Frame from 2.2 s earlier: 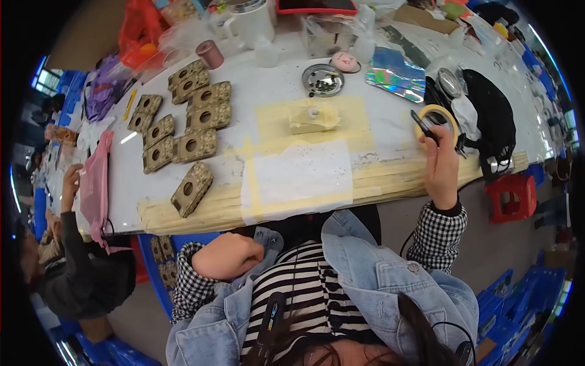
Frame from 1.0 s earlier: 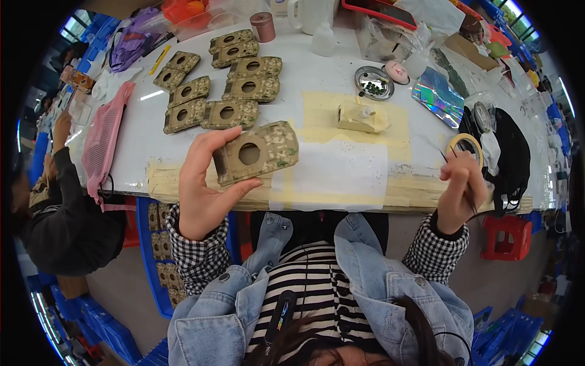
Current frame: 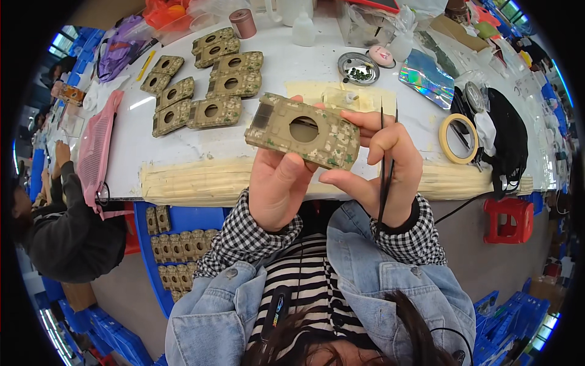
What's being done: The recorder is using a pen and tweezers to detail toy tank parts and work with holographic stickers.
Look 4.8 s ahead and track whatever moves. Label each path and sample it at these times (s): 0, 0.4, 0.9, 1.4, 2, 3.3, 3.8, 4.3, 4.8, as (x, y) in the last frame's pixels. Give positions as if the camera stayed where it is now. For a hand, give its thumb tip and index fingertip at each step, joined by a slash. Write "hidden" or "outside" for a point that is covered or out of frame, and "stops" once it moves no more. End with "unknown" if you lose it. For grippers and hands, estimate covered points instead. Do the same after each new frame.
camouflage toy tank hull: (303, 132) (300, 128) (277, 132) (279, 128) (293, 134) (298, 139) (281, 139) (258, 144) (260, 143)
black tweezers: (387, 169) (406, 172) (405, 133) (382, 122) (406, 141) (378, 137) (393, 112) (420, 129) (395, 139)
thin wooden toothpick: hidden hidden hidden (347, 95) (350, 122) (326, 128) (362, 85) (342, 88) (342, 88)
left hand: (292, 152)/(298, 101) (251, 124)/(310, 103) (242, 127)/(298, 109) (249, 123)/(303, 109) (263, 124)/(316, 115) (268, 126)/(318, 123) (252, 129)/(310, 116) (221, 141)/(282, 113) (222, 138)/(287, 115)
right hand: (323, 181)/(369, 154) (363, 177)/(388, 158) (382, 103)/(384, 98) (360, 102)/(366, 94) (365, 113)/(369, 103) (336, 109)/(336, 110) (370, 79)/(378, 77) (405, 104)/(398, 83) (372, 136)/(368, 129)

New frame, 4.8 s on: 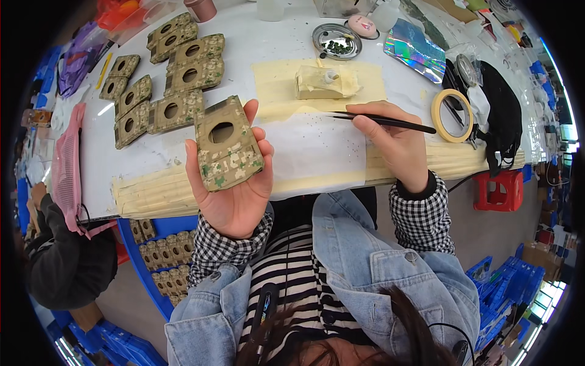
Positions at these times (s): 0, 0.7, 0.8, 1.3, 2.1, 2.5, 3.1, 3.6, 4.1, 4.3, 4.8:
camouflage toy tank hull: (227, 143) (232, 141) (233, 140) (237, 141) hidden hidden (262, 146) (273, 161) (271, 162) stops
black tweezers: (384, 121) (375, 115) (374, 115) (375, 115) (374, 115) (375, 114) (383, 112) (377, 98) (376, 104) (377, 104) (383, 102)
right hand: (358, 119)/(352, 110) (351, 116)/(343, 111) (351, 116)/(343, 112) (352, 115)/(343, 111) (350, 116)/(343, 112) (352, 115)/(343, 111) (359, 111)/(348, 109) (350, 101)/(337, 100) (349, 108)/(335, 104) (346, 112)/(335, 104) (369, 98)/(348, 100)

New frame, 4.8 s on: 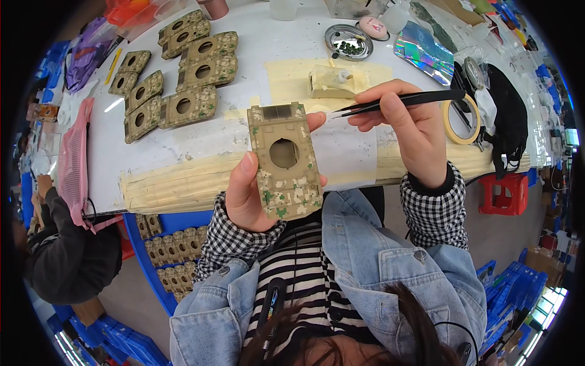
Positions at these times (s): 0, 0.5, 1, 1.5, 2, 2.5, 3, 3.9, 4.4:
camouflage toy tank hull: (284, 161) (293, 173) (293, 175) (289, 172) (284, 146) stops
black tweezers: (396, 102) (400, 106) (398, 105) (397, 104) (403, 136) (391, 132) stops
left hand: (231, 150)/(296, 109) (254, 172)/(308, 119) (256, 168)/(307, 124) (237, 157)/(304, 117) (248, 129)/(304, 117) (254, 128)/(309, 114) stops
right hand: (383, 98)/(361, 99) (390, 97)/(360, 105) (387, 95)/(356, 104) (389, 93)/(357, 103) (379, 141)/(345, 140) (354, 145)/(328, 141) (351, 148)/(325, 140) (342, 153)/(325, 140) (338, 157)/(325, 142)

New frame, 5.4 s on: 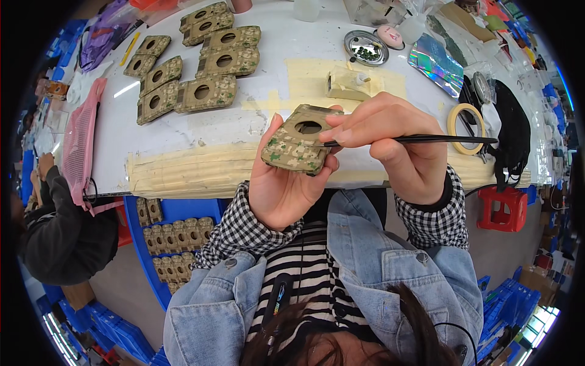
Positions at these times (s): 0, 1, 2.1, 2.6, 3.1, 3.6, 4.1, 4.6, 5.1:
camouflage toy tank hull: (301, 139) (301, 139) (300, 136) (300, 136) (300, 137) (307, 136) (250, 166) (154, 228) (169, 206)
black tweezers: hidden (405, 144) (404, 164) (419, 153) (435, 141) (450, 130) (459, 136) (465, 139) (474, 141)
left hand: (271, 117)/(329, 109) (271, 118)/(329, 109) (270, 117)/(324, 108) (271, 117)/(327, 107) (270, 118)/(325, 108) (263, 124)/(304, 96) (242, 199)/(213, 120) (155, 236)/(144, 222) (177, 211)/(159, 211)

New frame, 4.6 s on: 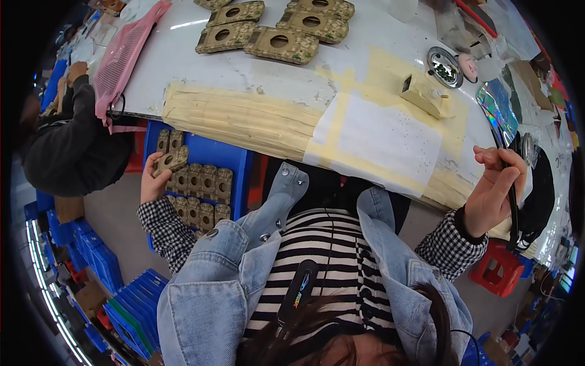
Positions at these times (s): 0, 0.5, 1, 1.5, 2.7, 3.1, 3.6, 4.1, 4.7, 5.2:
camouflage toy tank hull: (170, 161) (191, 145) (185, 143) (183, 140) hidden hidden hidden hidden hidden hidden
black tweezers: (508, 188) (515, 193) (518, 196) (527, 196) (521, 193) (517, 186) (496, 130) (500, 134) (539, 128) (534, 147)
holographic sticker sheet: (497, 112) (497, 112) (497, 112) (497, 112) (497, 112) (497, 112) (497, 104) (497, 106) (522, 98) (527, 103)
left hand: (169, 170)/(162, 152) (199, 153)/(180, 147) (196, 149)/(171, 147) (151, 110)/(142, 114) (253, 58)/(247, 53) (234, 55)/(230, 52) (238, 56)/(234, 54) (237, 55)/(235, 55) (234, 56)/(232, 57) (233, 57)/(230, 58)
right hand: (516, 173)/(501, 150) (526, 194)/(508, 162) (528, 197)/(513, 168) (538, 195)/(526, 166) (533, 178)/(519, 162) (522, 158)/(516, 153) (496, 125)/(497, 117) (501, 133)/(503, 121) (540, 123)/(542, 122) (534, 140)/(537, 138)

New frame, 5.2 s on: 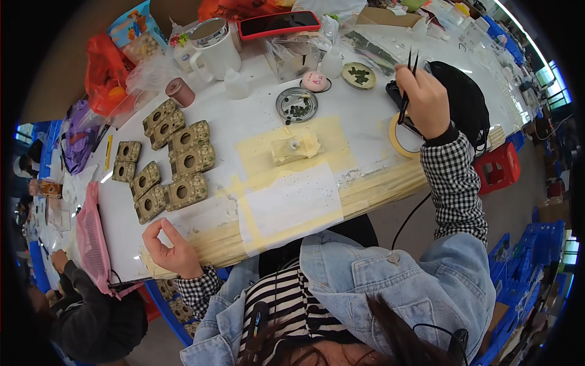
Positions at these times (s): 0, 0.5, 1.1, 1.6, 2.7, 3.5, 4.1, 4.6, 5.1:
black tweezers: (408, 87) (381, 138) (389, 137) (388, 91) (441, 106) (374, 194) (368, 205) (339, 227) (335, 225)
holographic sticker sheet: (377, 55) (357, 99) (357, 106) (359, 106) (374, 125) (291, 220) (273, 219) (301, 216) (298, 217)
holographic sticker sheet: hidden (336, 106) (334, 113) (348, 119) stops
left hand: (163, 222)/(163, 223) (163, 223)/(163, 224) (162, 221)/(161, 221) (162, 221)/(163, 222) (190, 239)/(177, 220) (279, 209)/(283, 195) (262, 211)/(264, 197) (292, 205)/(294, 191) (291, 203)/(293, 190)
right hand: (404, 80)/(403, 77) (374, 131)/(378, 128) (370, 129)/(387, 127) (367, 92)/(386, 82) (408, 102)/(431, 100) (362, 199)/(357, 178) (361, 225)/(357, 164) (317, 217)/(313, 205) (313, 214)/(310, 203)

